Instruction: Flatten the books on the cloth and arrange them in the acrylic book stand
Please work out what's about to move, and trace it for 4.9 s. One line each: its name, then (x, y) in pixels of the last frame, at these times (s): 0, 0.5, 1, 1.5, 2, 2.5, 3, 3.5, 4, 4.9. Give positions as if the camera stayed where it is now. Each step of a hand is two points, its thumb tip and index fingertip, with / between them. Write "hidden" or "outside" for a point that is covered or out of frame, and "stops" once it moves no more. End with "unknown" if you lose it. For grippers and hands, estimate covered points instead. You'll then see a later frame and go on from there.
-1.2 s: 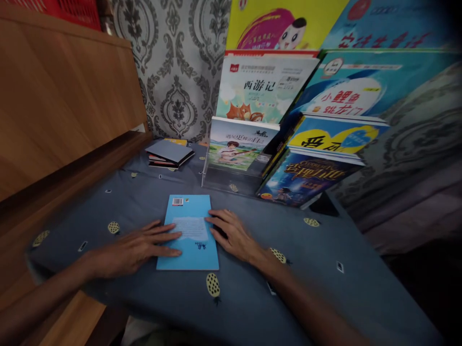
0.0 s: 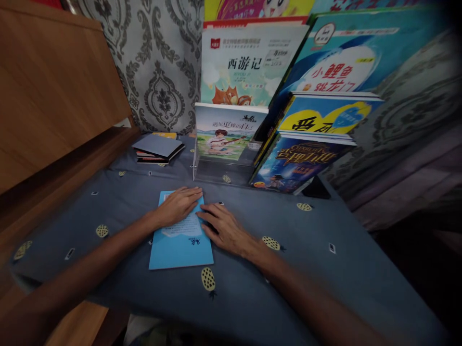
left hand: (196, 203)/(203, 195) (196, 201)/(199, 200) (198, 206)/(206, 202) (201, 228)/(212, 222) (202, 265)/(218, 258) (208, 290)/(217, 266) (209, 303)/(206, 263) (175, 306)/(169, 263) (165, 303)/(164, 264) (165, 298)/(170, 260)
right hand: (201, 225)/(193, 216) (205, 206)/(194, 200) (207, 196)/(196, 187) (200, 199)/(195, 189) (198, 200)/(195, 190) (198, 212)/(193, 200) (200, 237)/(192, 217) (200, 236)/(191, 215) (155, 316)/(149, 258) (181, 256)/(181, 218)

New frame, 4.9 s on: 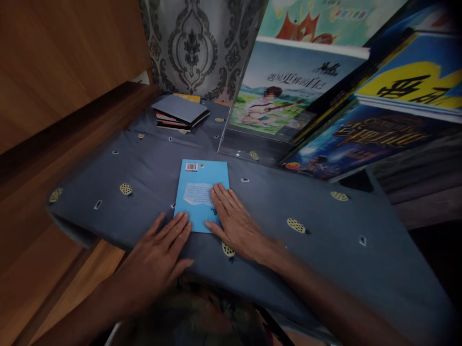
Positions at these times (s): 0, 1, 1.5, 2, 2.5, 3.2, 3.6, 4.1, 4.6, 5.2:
light blue book with girl on cover: (203, 193) (204, 194) (204, 194) (200, 216) (195, 244) (213, 172) (207, 181) stops
left hand: (191, 257)/(195, 225) (184, 173)/(191, 161) (186, 173)/(191, 161) (185, 188)/(194, 175) (180, 209)/(193, 191) (176, 181)/(186, 175) (181, 180)/(183, 172) (186, 162)/(191, 156) (187, 162)/(192, 149) (187, 162)/(191, 148)
right hand: (204, 224)/(207, 188) (182, 205)/(184, 182) (205, 178)/(210, 160) (216, 232)/(219, 194) (226, 275)/(209, 250) (241, 184)/(231, 182) (228, 181)/(228, 178) (228, 185)/(224, 181) (213, 174)/(205, 166) (201, 165)/(200, 154)

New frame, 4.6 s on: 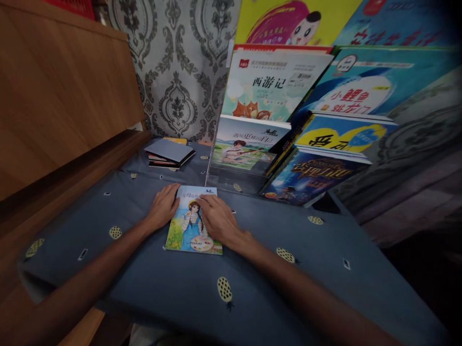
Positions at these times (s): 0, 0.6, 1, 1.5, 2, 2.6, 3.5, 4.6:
light blue book with girl on cover: (196, 217) (196, 217) (196, 217) (195, 216) (196, 216) (197, 216) (195, 217) (172, 213)
left hand: (177, 198)/(182, 186) (178, 198)/(181, 185) (179, 199)/(183, 190) (201, 215)/(203, 194) (215, 231)/(223, 211) (218, 268)/(236, 245) (200, 271)/(199, 227) (200, 234)/(199, 216)
right hand: (202, 210)/(195, 202) (191, 201)/(189, 190) (214, 201)/(207, 192) (217, 196)/(209, 189) (217, 196)/(209, 188) (216, 197)/(208, 189) (215, 202)/(209, 193) (220, 222)/(208, 212)

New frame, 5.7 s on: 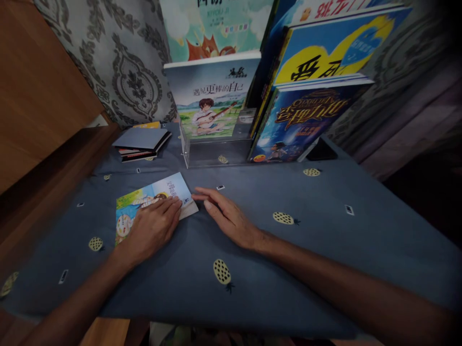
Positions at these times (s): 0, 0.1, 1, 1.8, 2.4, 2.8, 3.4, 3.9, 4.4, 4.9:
light blue book with girl on cover: (154, 207) (154, 207) (153, 204) (151, 201) (145, 206) (144, 205) (145, 203) (150, 202) (152, 203) (156, 210)
left hand: (179, 211)/(184, 204) (178, 211)/(184, 204) (162, 204)/(167, 193) (152, 207)/(159, 194) (147, 246)/(156, 220) (142, 237)/(153, 226) (138, 229)/(150, 221) (153, 193)/(153, 178) (147, 184)/(143, 173) (137, 197)/(142, 193)
right hand: (204, 202)/(191, 189) (204, 203)/(190, 188) (188, 226)/(184, 216) (180, 192)/(175, 187) (166, 232)/(148, 222) (169, 224)/(152, 208) (168, 229)/(153, 226) (166, 236)/(153, 235) (167, 226)/(162, 212) (174, 223)/(171, 194)

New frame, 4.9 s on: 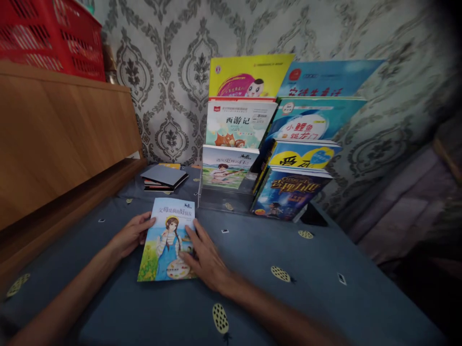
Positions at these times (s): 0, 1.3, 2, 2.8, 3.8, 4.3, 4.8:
light blue book with girl on cover: (170, 237) (229, 155) (231, 156) (228, 162) stops
right hand: (182, 254)/(184, 226) (251, 159)/(248, 157) (253, 163)/(248, 161) (248, 168)/(245, 165) (247, 171)/(244, 168) (247, 173)/(244, 169) (248, 175)/(243, 172)

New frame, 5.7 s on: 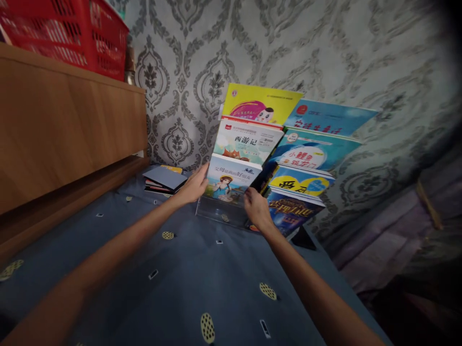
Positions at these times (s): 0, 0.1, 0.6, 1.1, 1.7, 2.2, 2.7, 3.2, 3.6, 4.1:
thin grey-blue notebook: (165, 176) (165, 176) (165, 176) (167, 176) (166, 175) (162, 179) (157, 196) (169, 234) (172, 239) (191, 251)
left hand: (205, 181)/(211, 165) (198, 183)/(202, 166) (173, 193)/(176, 184) (170, 189)/(171, 189) (174, 195)/(176, 191) (161, 197)/(169, 188) (156, 210)/(162, 208) (188, 259)/(187, 252) (180, 251)/(184, 240) (174, 245)/(179, 236)
right hand: (245, 196)/(241, 189) (244, 199)/(243, 189) (219, 242)/(215, 228) (218, 243)/(210, 234) (218, 243)/(209, 235) (217, 244)/(209, 235) (216, 244)/(208, 237) (211, 245)/(204, 238) (200, 253)/(194, 243) (205, 250)/(199, 240)

